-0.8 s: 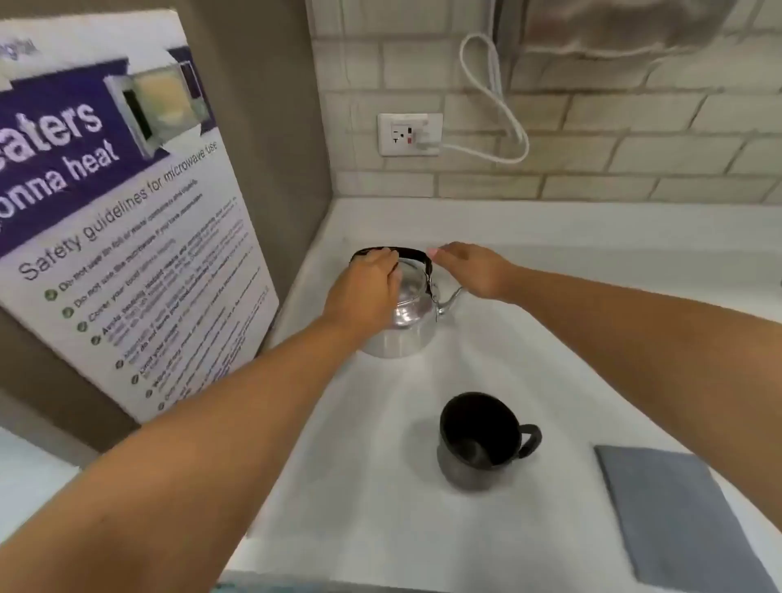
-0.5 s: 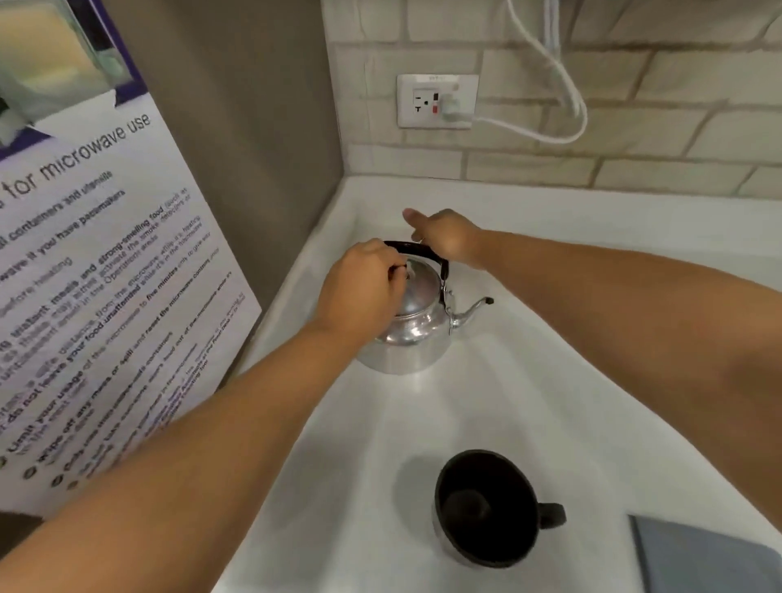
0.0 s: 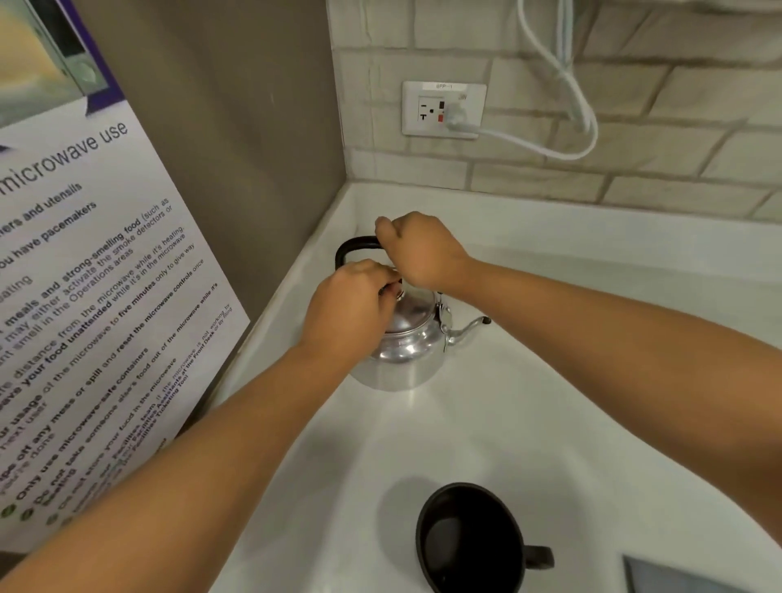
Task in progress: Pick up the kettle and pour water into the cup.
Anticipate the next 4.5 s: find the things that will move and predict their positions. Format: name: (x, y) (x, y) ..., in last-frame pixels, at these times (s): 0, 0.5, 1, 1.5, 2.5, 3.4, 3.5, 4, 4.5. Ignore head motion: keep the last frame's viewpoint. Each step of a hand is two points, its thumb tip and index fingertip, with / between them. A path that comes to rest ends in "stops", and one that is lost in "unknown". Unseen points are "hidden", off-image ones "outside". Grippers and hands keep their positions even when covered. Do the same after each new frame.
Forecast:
silver kettle with black handle: (400, 333) (381, 305) (274, 473) (277, 571) (293, 571) outside outside (281, 580) (293, 513)
left hand: (394, 280)/(400, 273) (322, 155)/(340, 193) (201, 167)/(204, 323) (229, 302)/(208, 447) (371, 321)/(319, 392) (416, 299)/(349, 376) (406, 297)/(342, 375) (336, 327)/(292, 396) (274, 271)/(235, 336)
right hand: (385, 221)/(403, 255) (374, 141)/(392, 199) (413, 225)/(412, 274) (536, 488)/(524, 552) (574, 484)/(569, 564) (573, 486)/(568, 566) (574, 485)/(570, 569) (574, 485)/(570, 568) (559, 481)/(555, 549)

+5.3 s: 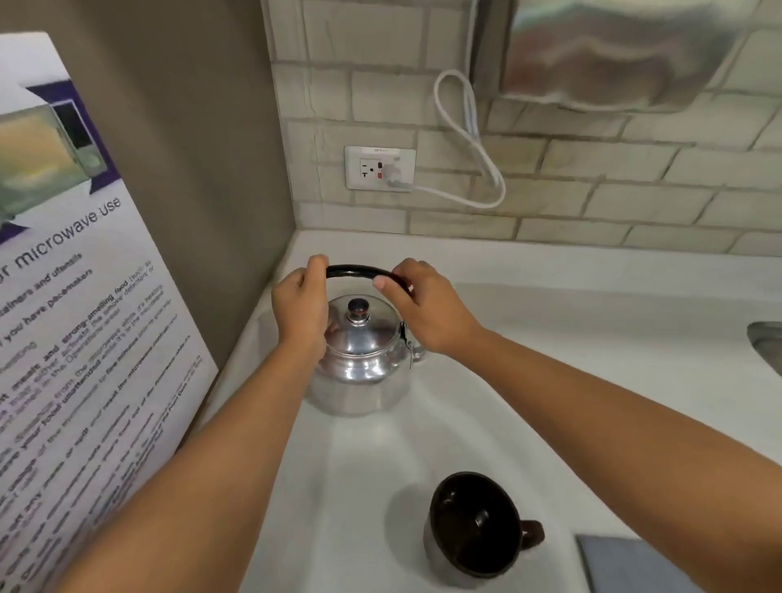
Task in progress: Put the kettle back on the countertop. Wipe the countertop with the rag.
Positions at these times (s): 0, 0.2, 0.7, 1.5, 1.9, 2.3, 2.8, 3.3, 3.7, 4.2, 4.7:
gray folded rag: (629, 567) (629, 567) (629, 567) (629, 567) (629, 567) (602, 564) (562, 446) outside (362, 549) (314, 456) (344, 508)
left hand: (324, 259)/(318, 290) (328, 266)/(322, 294) (333, 245)/(323, 293) (353, 241)/(337, 273) (383, 446)/(373, 440) (394, 535)/(372, 472) (397, 540)/(372, 474) (363, 547)/(358, 506) (289, 581)/(305, 544) (348, 496)/(316, 445) (363, 583)/(379, 515)
right hand: (379, 277)/(391, 290) (379, 282)/(391, 297) (381, 271)/(400, 295) (419, 275)/(425, 292) (598, 484)/(577, 470) outside/(541, 553) (543, 476)/(526, 433) outside outside/(309, 540) outside/(558, 546) outside/(555, 545)

